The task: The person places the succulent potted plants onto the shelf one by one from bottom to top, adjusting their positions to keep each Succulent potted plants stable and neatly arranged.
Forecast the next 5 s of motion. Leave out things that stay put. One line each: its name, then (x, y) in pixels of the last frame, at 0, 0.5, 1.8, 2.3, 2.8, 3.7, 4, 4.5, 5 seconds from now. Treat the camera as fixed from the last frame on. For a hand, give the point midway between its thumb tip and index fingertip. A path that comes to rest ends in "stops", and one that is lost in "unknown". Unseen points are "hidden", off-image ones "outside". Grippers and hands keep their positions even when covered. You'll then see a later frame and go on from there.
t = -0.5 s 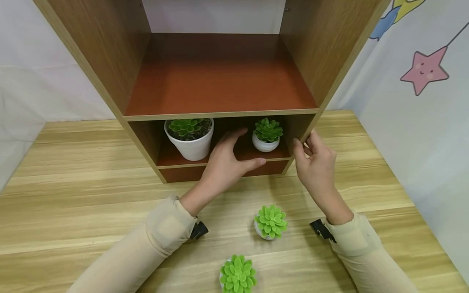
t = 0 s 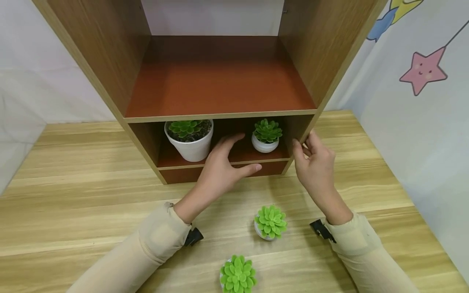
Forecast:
left hand: (248, 149) (245, 153) (251, 172) (256, 184) (261, 197) (260, 208) (260, 211) (261, 212) (263, 214)

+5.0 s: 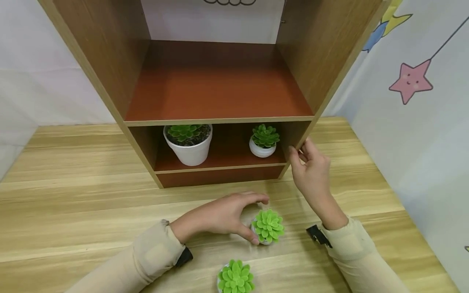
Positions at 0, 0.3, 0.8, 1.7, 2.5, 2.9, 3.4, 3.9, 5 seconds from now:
light green succulent in ribbed white pot: (267, 228) (267, 228) (267, 228) (267, 228) (267, 228) (267, 228) (268, 230) (269, 229) (262, 210)
left hand: (261, 217) (260, 219) (260, 223) (260, 226) (260, 226) (261, 227) (261, 228) (261, 225) (253, 208)

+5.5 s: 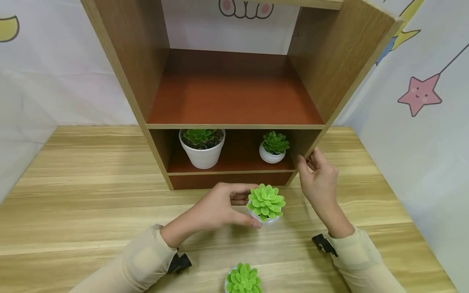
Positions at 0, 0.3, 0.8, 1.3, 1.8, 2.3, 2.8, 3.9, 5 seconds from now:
light green succulent in ribbed white pot: (265, 204) (262, 201) (256, 199) (251, 197) (250, 194) (247, 193) (244, 187) (236, 179) (229, 167)
left hand: (256, 204) (252, 201) (247, 199) (243, 198) (241, 195) (239, 194) (237, 190) (231, 182) (224, 170)

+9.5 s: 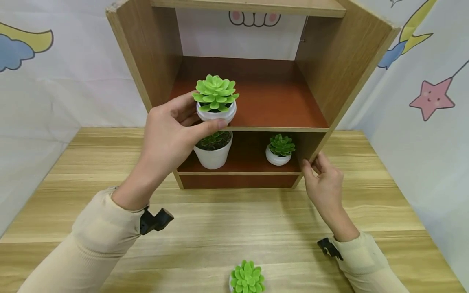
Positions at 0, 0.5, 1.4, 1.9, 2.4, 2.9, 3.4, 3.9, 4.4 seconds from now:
left hand: (216, 108) (215, 105) (215, 105) (213, 106) (210, 105) (207, 100) (203, 99) (199, 104) (204, 119)

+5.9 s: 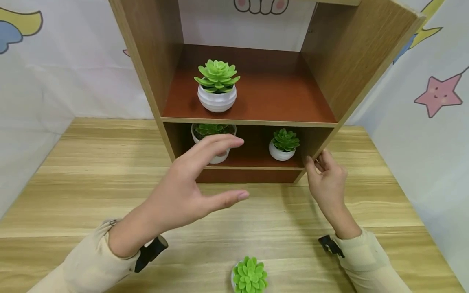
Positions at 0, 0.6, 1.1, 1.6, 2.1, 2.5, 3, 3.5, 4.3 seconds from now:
left hand: (240, 169) (247, 194) (248, 208) (246, 217) (241, 230) (239, 239) (235, 252) (236, 261) (239, 267)

